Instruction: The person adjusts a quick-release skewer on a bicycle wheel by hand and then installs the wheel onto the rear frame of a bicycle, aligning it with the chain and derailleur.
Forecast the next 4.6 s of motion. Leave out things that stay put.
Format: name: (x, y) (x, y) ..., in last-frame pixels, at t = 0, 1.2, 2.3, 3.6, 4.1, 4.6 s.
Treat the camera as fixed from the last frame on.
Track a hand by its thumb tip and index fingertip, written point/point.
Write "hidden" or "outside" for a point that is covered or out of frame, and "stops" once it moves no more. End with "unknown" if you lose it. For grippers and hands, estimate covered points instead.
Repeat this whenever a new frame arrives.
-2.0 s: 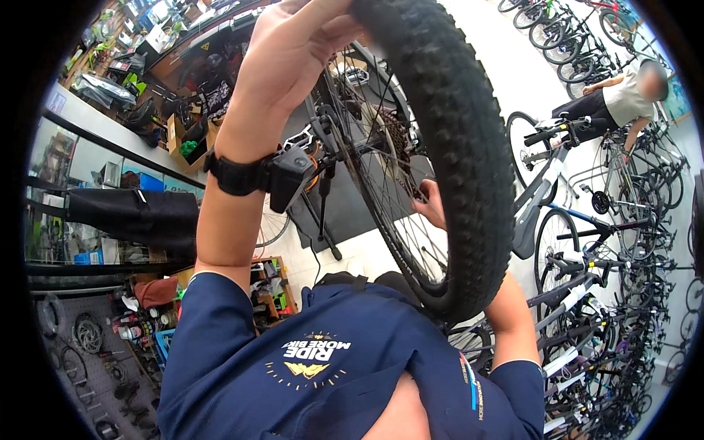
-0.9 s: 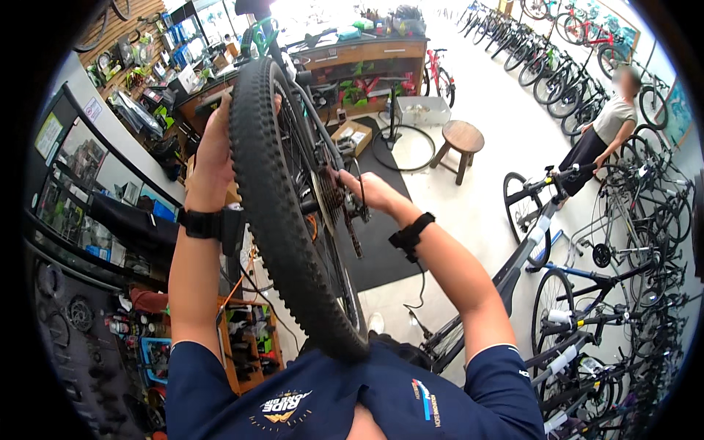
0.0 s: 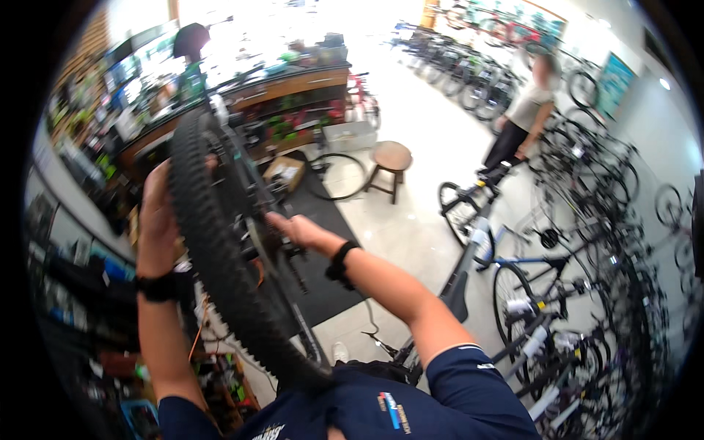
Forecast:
bicycle rear wheel with knobby black tire: (242, 244) (271, 249) (283, 236) (223, 276) (216, 277) (210, 277)
quick-release skewer: hidden hidden (254, 252) (247, 263) stops
left hand: (163, 162)/(195, 157) (211, 271)/(203, 263) (228, 241)/(232, 261) (217, 254)/(224, 268) (215, 258)/(220, 272) (214, 256)/(221, 265)
right hand: (268, 220)/(280, 234) (276, 212)/(290, 231) (283, 213)/(283, 222) (284, 260)/(290, 260) (284, 263)/(292, 259) (276, 239)/(285, 249)

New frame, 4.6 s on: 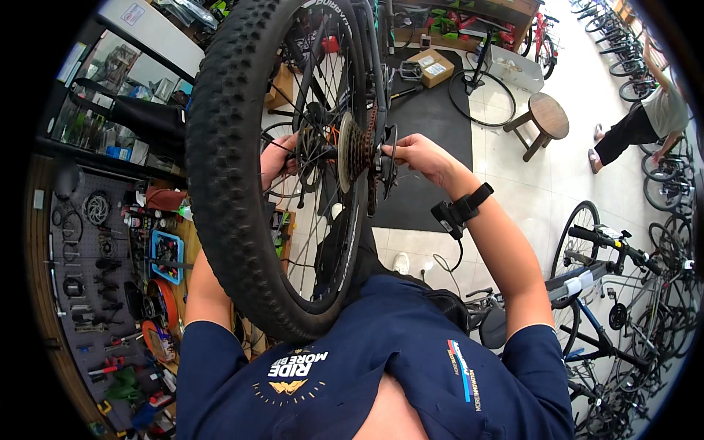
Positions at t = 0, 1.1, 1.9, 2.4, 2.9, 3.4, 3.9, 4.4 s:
bicycle rear wheel with knobby black tire: (282, 156) (279, 158) (292, 150) (305, 149) (303, 156) (294, 154) (294, 150) (304, 150)
left hand: (298, 133)/(305, 144) (291, 163)/(293, 145) (282, 154)/(286, 151) (282, 142)/(287, 133) (268, 145)/(281, 143) (261, 125)/(280, 126) (266, 126)/(282, 126) (270, 143)/(280, 141)
right hand: (382, 145)/(387, 160) (386, 146)/(385, 159) (375, 158)/(382, 153) stops

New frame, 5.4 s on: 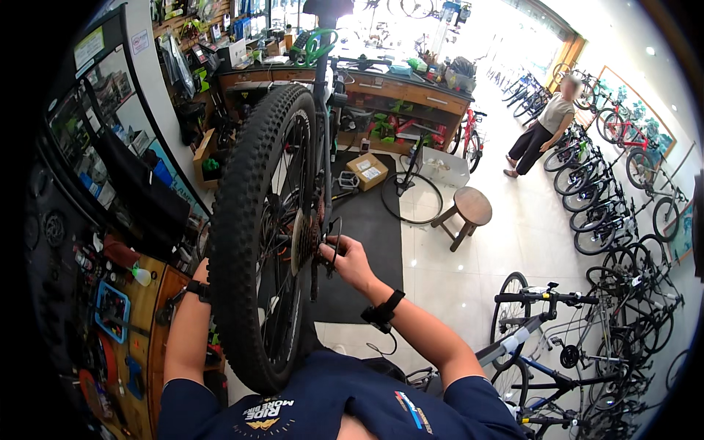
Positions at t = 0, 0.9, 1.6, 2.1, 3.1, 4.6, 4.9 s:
bicycle rear wheel with knobby black tire: (264, 236) (260, 237) (260, 236) (249, 232) (268, 231) stops
left hand: (249, 237)/(252, 229) (253, 237)/(259, 227) (252, 238)/(258, 226) (253, 232)/(255, 230) (256, 216)/(253, 229) (261, 226)/(258, 234) (263, 225)/(259, 232)
right hand: (325, 243)/(327, 243) (328, 233)/(326, 240) (327, 231)/(329, 237) (330, 235)/(328, 238) (325, 229)/(330, 245) (319, 236)/(326, 250) (322, 235)/(332, 251)

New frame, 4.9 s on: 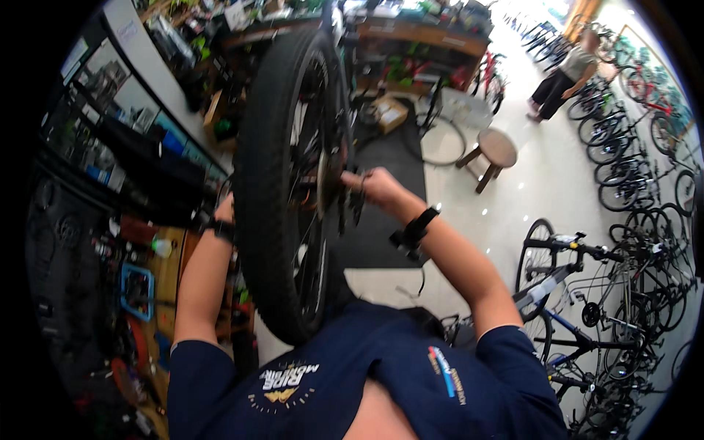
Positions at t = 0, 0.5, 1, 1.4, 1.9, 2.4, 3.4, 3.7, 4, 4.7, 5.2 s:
left hand: (277, 176)/(274, 183) (276, 176)/(275, 181) (275, 177)/(272, 183) (275, 173)/(272, 178) (278, 169)/(274, 174) (277, 174)/(273, 180) (266, 187)/(262, 194) (269, 185)/(264, 193) (269, 181)/(264, 188) (270, 183)/(271, 185) (266, 187)/(267, 190)
right hand: (341, 178)/(352, 194) (364, 181)/(360, 183) (360, 181)/(358, 182) (345, 185)/(353, 185) (347, 179)/(349, 184) (348, 181)/(351, 188) (348, 180)/(349, 184) (350, 183)/(348, 186) (349, 183)/(348, 187) (341, 179)/(352, 187) (340, 175)/(355, 190)

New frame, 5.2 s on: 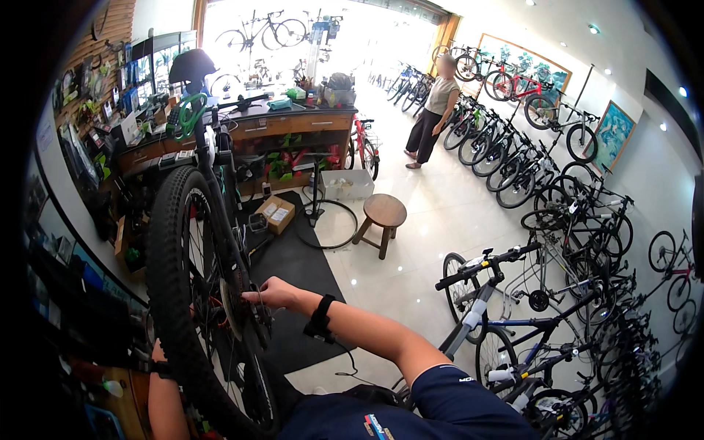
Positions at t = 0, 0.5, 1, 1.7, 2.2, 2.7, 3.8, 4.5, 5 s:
right hand: (244, 295)/(261, 303) (244, 297)/(263, 304) (244, 298)/(262, 303) (247, 299)/(258, 307) (248, 299)/(259, 308) (247, 297)/(262, 308) (260, 298)/(262, 304) (261, 294)/(261, 302) (269, 293)/(265, 298)

